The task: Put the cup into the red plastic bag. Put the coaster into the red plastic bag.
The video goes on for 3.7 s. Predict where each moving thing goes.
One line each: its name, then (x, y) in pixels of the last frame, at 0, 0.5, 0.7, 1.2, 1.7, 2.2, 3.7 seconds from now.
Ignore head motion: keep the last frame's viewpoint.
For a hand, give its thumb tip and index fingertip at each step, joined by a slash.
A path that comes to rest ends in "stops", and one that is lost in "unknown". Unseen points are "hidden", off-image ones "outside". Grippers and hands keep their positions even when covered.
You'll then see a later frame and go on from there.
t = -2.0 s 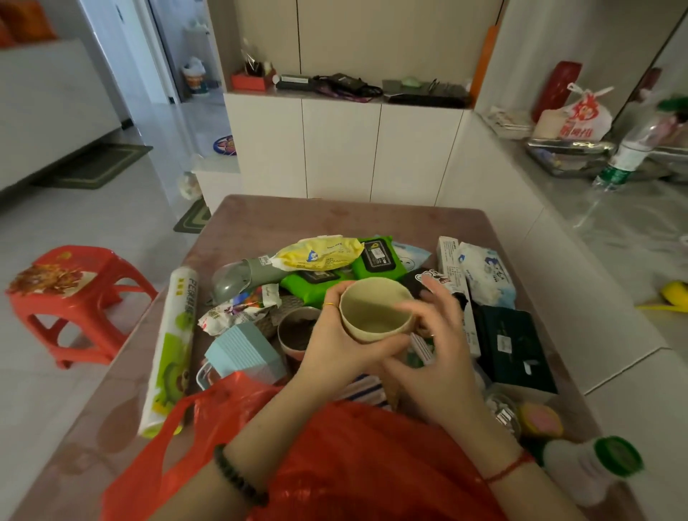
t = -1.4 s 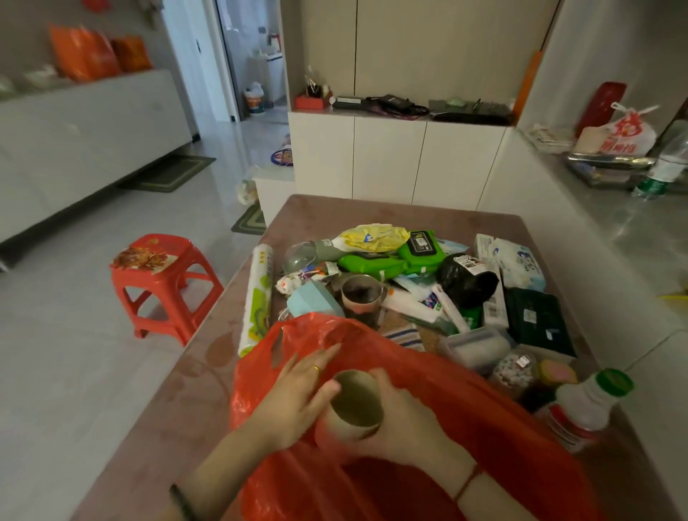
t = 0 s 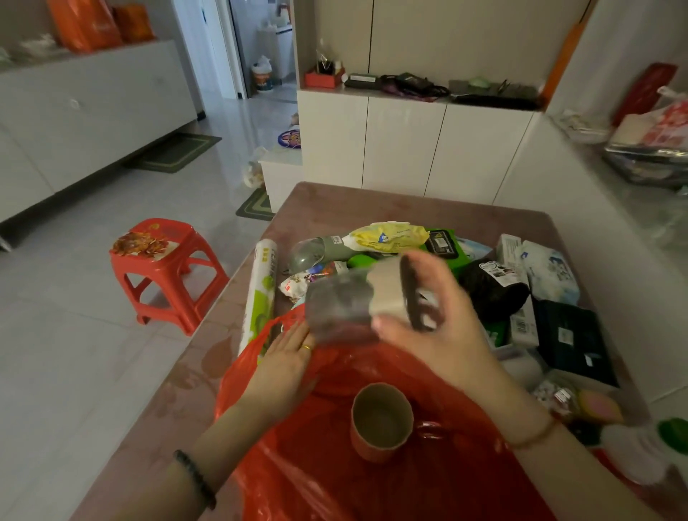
red plastic bag: (376, 440) (398, 451) (392, 455) (379, 398) (358, 398) stops
clear cup with pink band: (363, 302) (313, 423) (322, 415) (327, 408) stops
blue and white striped pad: (424, 353) (424, 353) (424, 353) (409, 340) (392, 279) (357, 309) (293, 279)
orange woven pad: (439, 347) (439, 347) (439, 347) (439, 347) (439, 347) (421, 328) (313, 265)
gray-purple woven pad: hidden (362, 286) (362, 286) (362, 286) hidden hidden (403, 291)
left hand: (321, 382)/(316, 344) (281, 368)/(287, 354) (308, 374)/(299, 348) (393, 315)/(386, 301) (402, 285)/(399, 283) (364, 308)/(356, 307) (313, 262)/(309, 263)
right hand: (372, 328)/(392, 254) (317, 453)/(290, 388) (317, 434)/(296, 386) (404, 353)/(406, 325) (441, 275)/(427, 281) (420, 333)/(432, 332) (413, 293)/(399, 299)

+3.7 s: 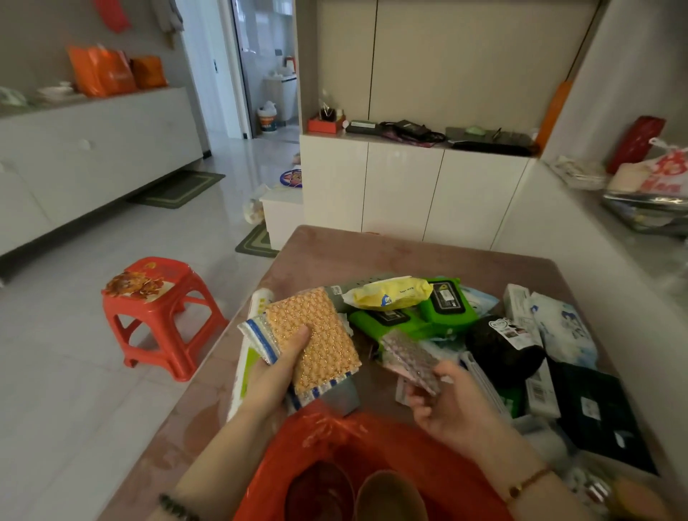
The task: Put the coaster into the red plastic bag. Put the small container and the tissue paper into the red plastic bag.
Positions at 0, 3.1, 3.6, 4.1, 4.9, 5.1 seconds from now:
red plastic bag: (365, 467) (365, 467) (365, 467) outside outside outside
blue and white striped pad: (288, 354) hidden hidden outside stops
orange woven pad: (312, 338) hidden hidden outside stops
gray-purple woven pad: (411, 361) hidden outside stops
small clear patterned container: (589, 486) (564, 504) (599, 486) outside outside outside
left hand: (311, 332)/(307, 328) (594, 518)/(557, 471) (650, 508)/(595, 452) outside outside/(465, 519) outside

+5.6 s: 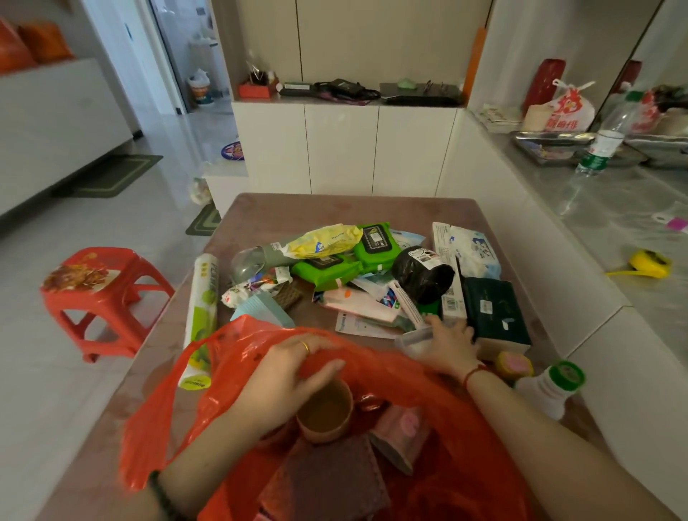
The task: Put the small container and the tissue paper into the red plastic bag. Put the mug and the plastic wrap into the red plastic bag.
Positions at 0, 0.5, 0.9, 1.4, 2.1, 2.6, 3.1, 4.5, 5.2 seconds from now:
red plastic bag: (333, 430) (324, 461) (326, 449) (328, 434) (303, 425) (349, 423) (332, 411) (340, 407) (327, 411)
translucent box with white handled roller: (421, 342) (354, 440) (385, 441) (399, 386) stops
light blue mug: (261, 312) (261, 312) (261, 312) (261, 312) (270, 284) (224, 498) (250, 499) stops
roll of plastic wrap: (200, 320) (200, 320) (200, 320) (200, 320) (200, 320) (200, 320) (200, 320) (315, 456) (326, 453)
left hand: (348, 361)/(344, 353) (284, 359)/(265, 327) (248, 334)/(233, 357) (270, 376)/(245, 401) (231, 361)/(216, 366) (173, 398)/(155, 416) (168, 363)/(185, 371) (182, 329)/(179, 335) (199, 351)/(197, 355)
right hand: (398, 347)/(426, 319) (366, 508)/(346, 387) (382, 492)/(365, 404) (308, 347)/(293, 329) (246, 304)/(276, 252) outside/(176, 462) (213, 322)/(207, 309) (386, 499)/(356, 431) (269, 304)/(274, 283)

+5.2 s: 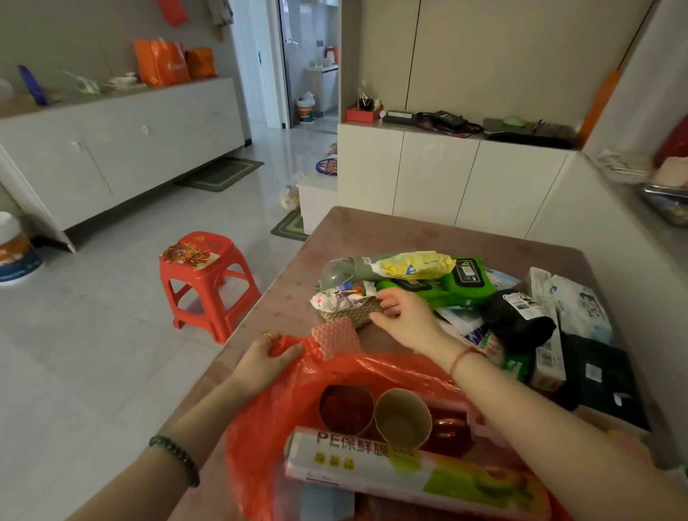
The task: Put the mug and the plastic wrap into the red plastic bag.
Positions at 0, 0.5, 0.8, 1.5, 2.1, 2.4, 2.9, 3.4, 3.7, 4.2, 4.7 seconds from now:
red plastic bag: (382, 435) (374, 430) (385, 438) (385, 438) (385, 438) (385, 438) (388, 445) (412, 379) (393, 398) (405, 403) (402, 393)
roll of plastic wrap: (414, 473) (414, 473) (414, 473) (414, 473) (414, 473) (414, 473) (414, 473) (414, 473) (414, 473) (414, 473) (407, 365)
pink woven pad: (335, 336) (334, 323) (322, 299) (315, 309) (418, 304) (433, 373) (412, 338) stops
olive-brown woven pad: (355, 313) (355, 313) (359, 315) (368, 319) (424, 358) (443, 403) (400, 446) (400, 446) hidden hidden hidden
left hand: (303, 342)/(301, 346) (309, 323)/(292, 322) (328, 289)/(323, 290) (318, 289)/(311, 296) (439, 345)/(423, 315) (396, 374)/(378, 329) (310, 397)/(276, 345) (314, 227)/(319, 240) (318, 297)/(313, 306) (387, 421)/(374, 360) (316, 299)/(311, 286)
right hand: (368, 315)/(374, 296) (329, 335)/(338, 326) (327, 287)/(320, 286) (362, 312)/(369, 315) (429, 362)/(456, 321) (450, 418)/(453, 368) (490, 424)/(502, 371) (573, 269)/(554, 268) (545, 337)/(537, 357) (453, 437)/(444, 382) (466, 371)/(452, 352)

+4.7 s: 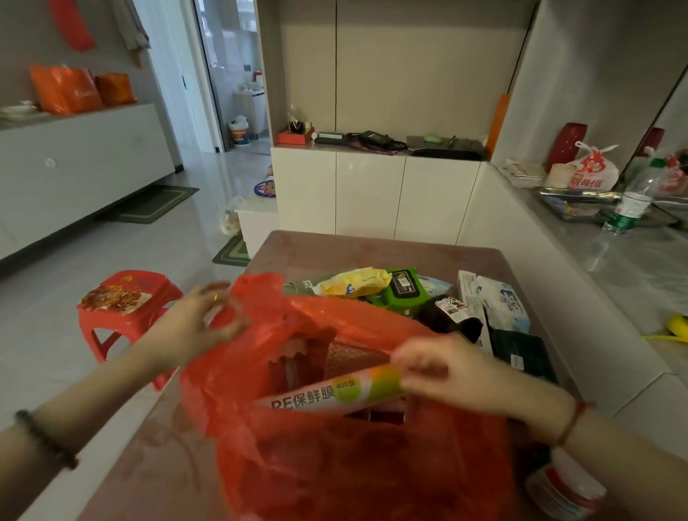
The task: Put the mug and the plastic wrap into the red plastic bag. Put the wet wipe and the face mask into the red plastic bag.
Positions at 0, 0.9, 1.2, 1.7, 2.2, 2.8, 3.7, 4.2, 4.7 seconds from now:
red plastic bag: (355, 414) (345, 379) (353, 376) (342, 387) (352, 409) (349, 416) (355, 395) stops
roll of plastic wrap: (344, 391) (373, 476) (378, 491) stops
yellow wipes pack: (353, 283) (347, 285) (348, 250) (324, 331) (359, 378) stops
green wet wipes pack: (354, 308) (354, 308) (354, 308) (354, 308) (354, 308) (354, 308) (322, 288) (329, 309) (314, 336)
green wet wipes pack: (404, 290) (404, 290) (404, 290) (404, 290) (404, 290) (404, 290) (404, 290) (396, 291) (393, 251)
left hand: (248, 336)/(243, 322) (335, 331)/(327, 333) (325, 318)/(309, 328) (302, 299)/(308, 311) (319, 342)/(315, 359) (329, 356)/(329, 341) (326, 267)/(332, 275) (337, 291)/(341, 289) (321, 331)/(324, 322)
right hand: (397, 388)/(384, 371) (353, 292)/(343, 273) (372, 239)/(363, 244) (339, 324)/(327, 312) (362, 341)/(358, 331) (370, 350)/(372, 356) (321, 318)/(330, 269) (377, 295)/(410, 267) (380, 265)/(409, 233)

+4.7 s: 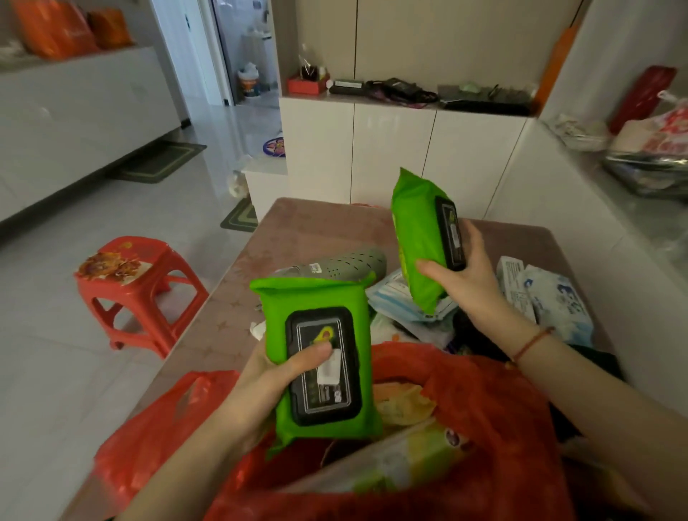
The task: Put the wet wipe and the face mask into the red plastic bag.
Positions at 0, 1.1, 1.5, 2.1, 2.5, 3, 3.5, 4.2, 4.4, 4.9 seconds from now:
red plastic bag: (376, 446) (384, 499) outside outside outside (365, 497) (362, 469) outside (358, 511) (367, 465)
green wet wipes pack: (319, 360) (258, 515) stops
green wet wipes pack: (429, 238) (323, 467) (337, 467) (358, 487) stops
black roll with white label: (496, 323) (496, 323) (496, 323) (496, 323) (496, 323) (492, 329) (480, 316) (463, 442) (443, 430) (434, 407)
left hand: (327, 374)/(333, 343) (208, 415)/(203, 448) (114, 319)/(136, 337) (158, 416)/(141, 379) outside/(387, 381) (401, 388)/(412, 388) (424, 395)/(443, 368) (411, 377)/(401, 424) (410, 349)/(402, 390) (411, 364)/(402, 396)
right hand: (412, 260)/(454, 214) outside/(330, 406) outside/(335, 428) (542, 459)/(529, 470) outside (523, 350)/(524, 323) (485, 318)/(509, 294) outside/(488, 467) outside/(462, 442) (450, 398)/(431, 388)

